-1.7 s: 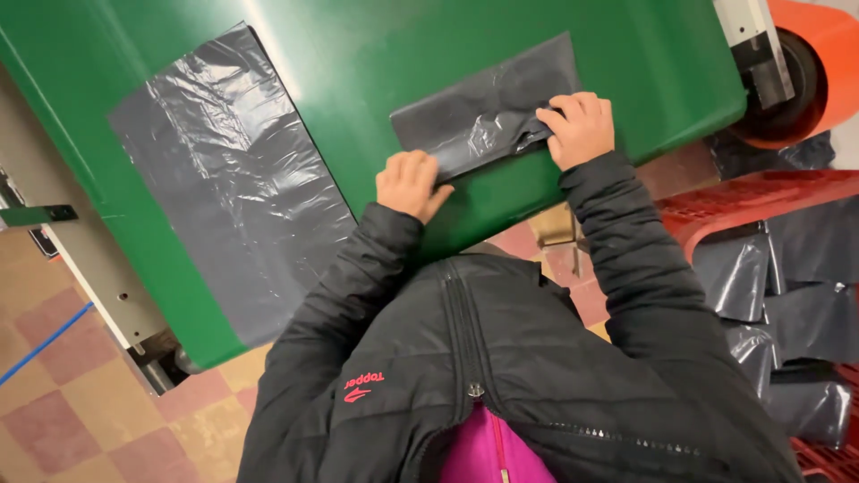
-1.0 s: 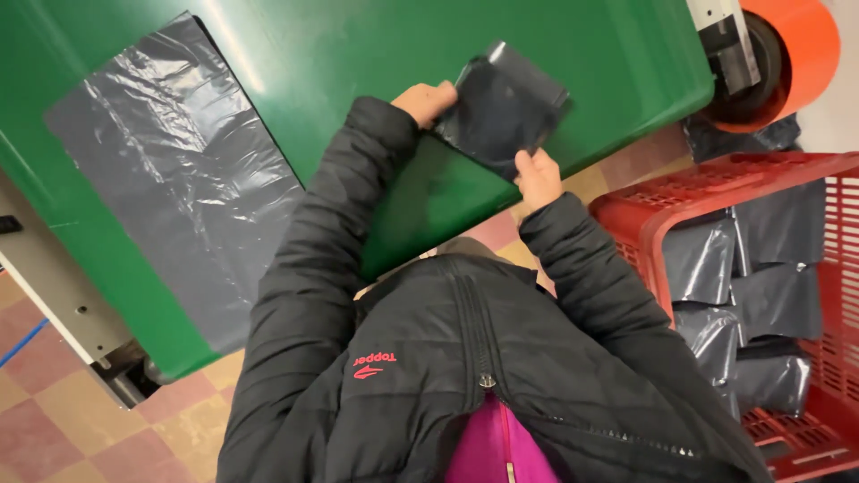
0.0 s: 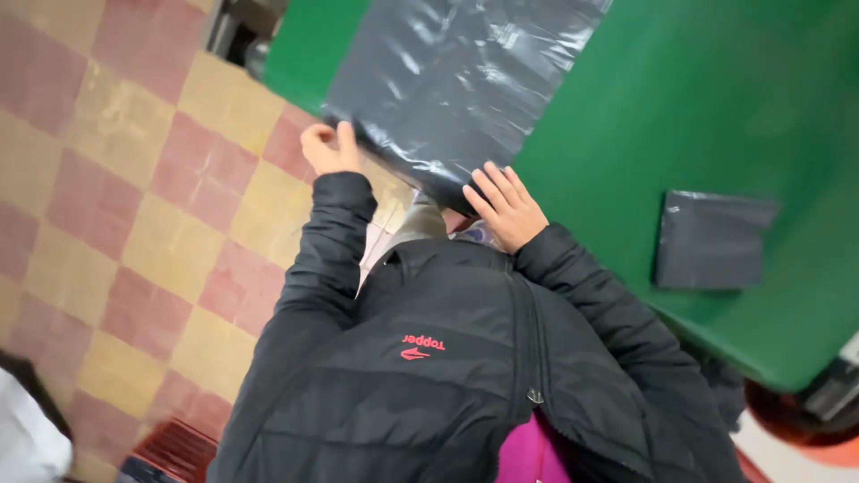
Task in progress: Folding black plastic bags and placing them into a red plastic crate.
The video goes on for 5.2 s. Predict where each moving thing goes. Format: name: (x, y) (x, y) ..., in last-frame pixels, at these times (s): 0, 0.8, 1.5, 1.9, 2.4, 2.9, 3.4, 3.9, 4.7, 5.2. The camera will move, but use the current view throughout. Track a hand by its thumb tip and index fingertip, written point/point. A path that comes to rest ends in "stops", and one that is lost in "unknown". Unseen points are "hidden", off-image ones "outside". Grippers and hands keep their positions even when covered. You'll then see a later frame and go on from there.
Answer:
black plastic bag: (711, 241) (711, 241) (711, 241) (711, 241) (711, 241) (711, 241) (711, 241) (711, 241) (729, 221) (779, 377)
black plastic bag: (463, 74) outside outside outside outside (568, 22) (588, 62) (650, 137) (743, 221) (788, 380)
left hand: (348, 121)/(334, 122) outside outside outside outside (492, 89)/(496, 78) (560, 26)/(550, 16) (625, 102)/(636, 86) (746, 190)/(767, 162) (807, 364)/(851, 375)
right hand: (483, 216)/(468, 186) (592, 102)/(594, 79) outside outside (581, 67)/(579, 56) (495, 86)/(505, 39) (577, 104)/(576, 88) (638, 161)/(684, 174) (761, 237)/(812, 255) unknown

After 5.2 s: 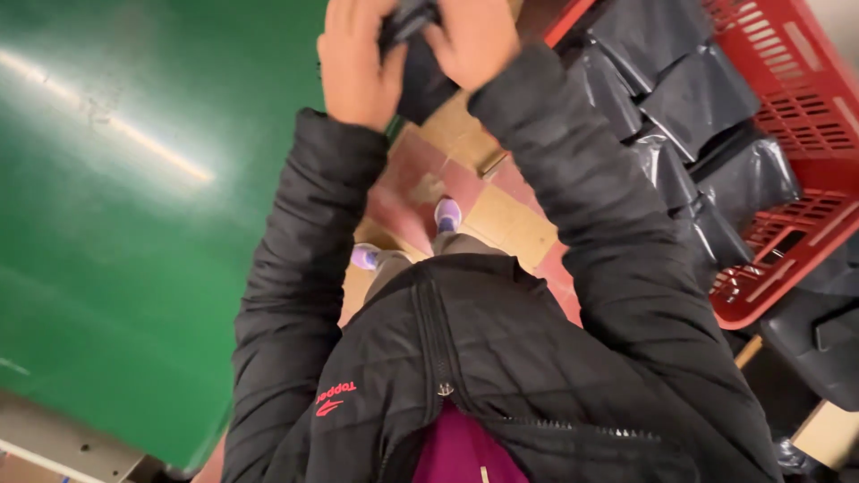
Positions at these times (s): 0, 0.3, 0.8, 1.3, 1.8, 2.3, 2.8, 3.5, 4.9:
black plastic bag: (419, 64) (659, 42) outside outside outside outside outside hidden hidden
black plastic bag: (416, 59) (660, 38) outside outside outside outside outside hidden hidden
black plastic bag: hidden hidden hidden hidden outside (323, 25) (258, 75) (251, 32) (278, 72)
left hand: (398, 33)/outside (439, 112)/(419, 108) (421, 142)/(423, 158) (371, 164)/(370, 178) (391, 170)/(364, 138) (361, 141)/(356, 127) (293, 179)/(292, 167) (137, 51)/(133, 49) (272, 156)/(244, 141)

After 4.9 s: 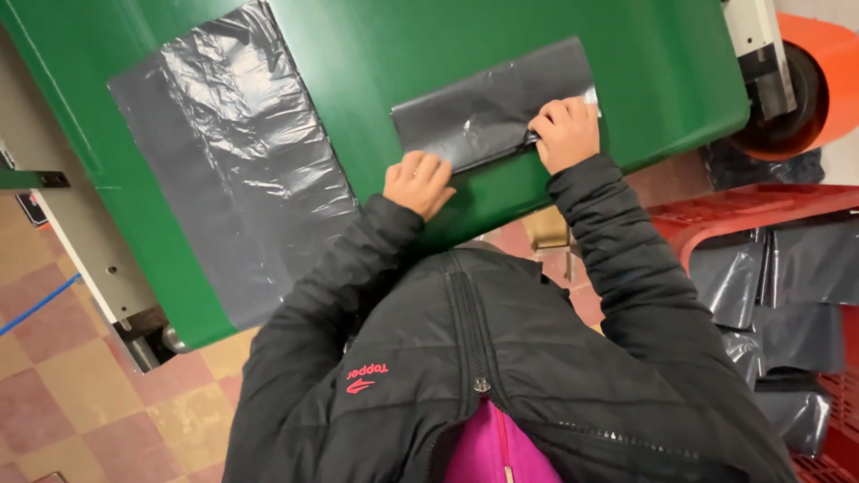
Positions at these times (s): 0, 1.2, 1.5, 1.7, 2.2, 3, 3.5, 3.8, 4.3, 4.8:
black plastic bag: (494, 110) (518, 116) (527, 140) stops
black plastic bag: (231, 161) (231, 161) (276, 234) (279, 243) (265, 231) (270, 144) (259, 151) (267, 163) (264, 188) (319, 166)
left hand: (447, 182)/(437, 158) (437, 147)/(411, 138) (271, 299)/(265, 310) (241, 352)/(241, 357) (171, 317)/(175, 302) (192, 160)/(170, 146) (231, 152)/(235, 130) (172, 180)/(204, 161) (245, 242)/(240, 241) (271, 179)/(275, 173)
right hand: (539, 138)/(535, 132) (522, 174)/(533, 149) (396, 287)/(356, 281) (363, 306)/(324, 308) (348, 283)/(330, 278) (274, 74)/(260, 37) (253, 98)/(237, 86) (298, 182)/(282, 181) (280, 226)/(253, 214) (345, 196)/(340, 184)

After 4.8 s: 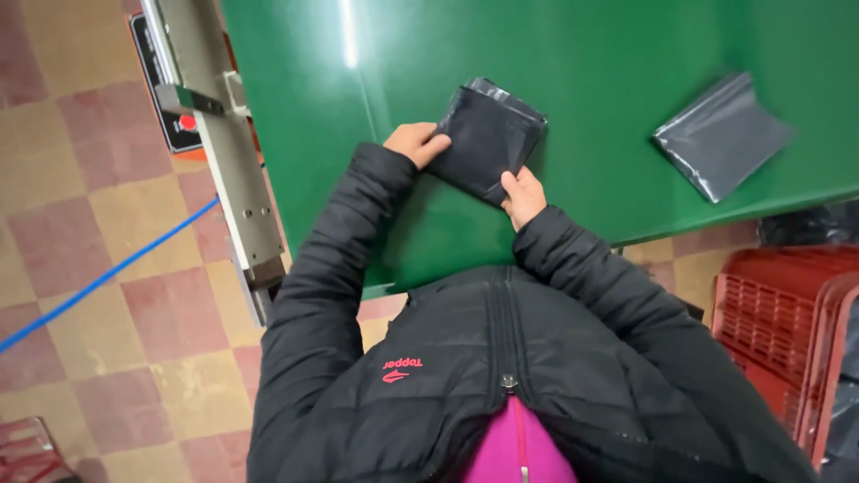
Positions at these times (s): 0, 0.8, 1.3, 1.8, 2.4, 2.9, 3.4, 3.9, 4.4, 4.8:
black plastic bag: (722, 137) (723, 134) (690, 124) (767, 186) outside outside stops
black plastic bag: (489, 140) (662, 135) (693, 120) (763, 182) outside outside stops
black plastic bag: hidden hidden hidden hidden hidden hidden hidden (743, 75) (719, 77) (700, 74)
left hand: (449, 141)/(446, 137) (643, 112)/(625, 105) (688, 97)/(675, 74) (774, 175)/(798, 154) (666, 254)/(647, 266) (625, 245)/(606, 255) (601, 223)/(584, 233) (656, 216)/(675, 186) (695, 181)/(701, 171) (636, 55)/(631, 54)
right hand: (503, 176)/(495, 163) (700, 146)/(739, 134) (725, 126)/(770, 108) (815, 197)/(854, 166) outside outside (725, 200)/(739, 186) (750, 190)/(741, 193) (745, 209)/(761, 185) (759, 97)/(767, 67)

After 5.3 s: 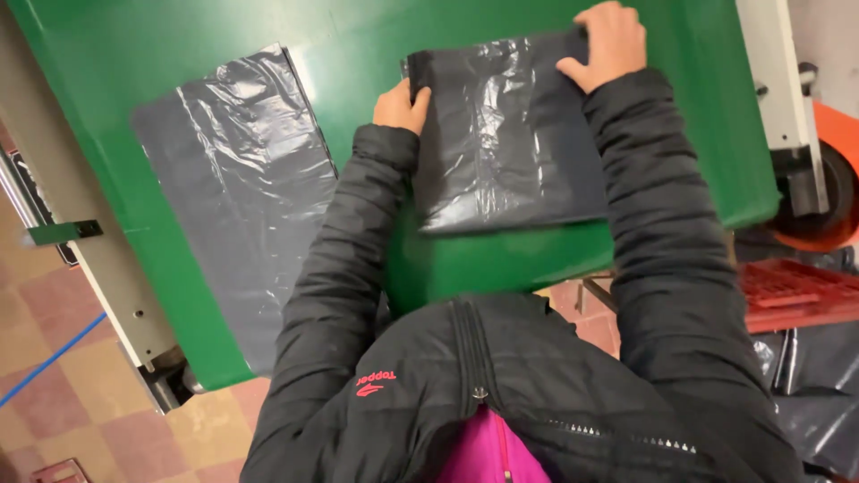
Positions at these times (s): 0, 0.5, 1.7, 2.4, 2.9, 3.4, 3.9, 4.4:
black plastic bag: (507, 131) (483, 132) (544, 183) (540, 198) (524, 227) stops
black plastic bag: (242, 201) (242, 201) (242, 201) (242, 201) (270, 339) (219, 343) (271, 184) (238, 182)
left hand: (428, 88)/(419, 81) (510, 176)/(511, 140) (504, 185)/(502, 204) (474, 218)/(446, 207) (255, 406)/(257, 403) (173, 377)/(185, 365) (212, 182)/(185, 167) (211, 177)/(162, 156)
right hand: (565, 63)/(587, 25) (544, 63)/(545, 48) (525, 247)/(516, 237) (537, 249)/(548, 229) (377, 378)/(335, 383) (351, 325)/(334, 317) (342, 113)/(348, 104) (277, 107)/(273, 79)

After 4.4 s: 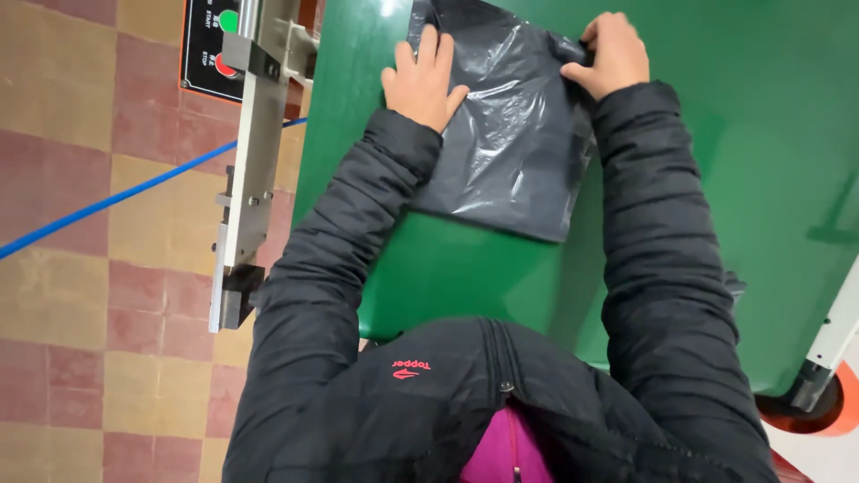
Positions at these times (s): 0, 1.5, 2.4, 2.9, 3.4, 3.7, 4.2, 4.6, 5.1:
black plastic bag: (734, 287) (734, 287) (734, 287) (722, 299) (666, 296) (737, 406) outside outside outside
black plastic bag: (503, 121) (485, 171) (492, 192) (647, 243) (601, 228) (619, 270) outside outside outside
left hand: (463, 90)/(442, 33) (440, 254)/(437, 240) (519, 216)/(517, 203) (697, 252)/(689, 235) (671, 265)/(672, 244) (730, 394)/(757, 394) (699, 453)/(708, 450) (671, 432)/(676, 426) (650, 415)/(653, 409)
right hand: (567, 64)/(590, 35) (446, 271)/(443, 253) (524, 250)/(535, 241) (720, 307)/(753, 312) (702, 311)/(744, 306) (723, 399)/(782, 392) outside outside outside

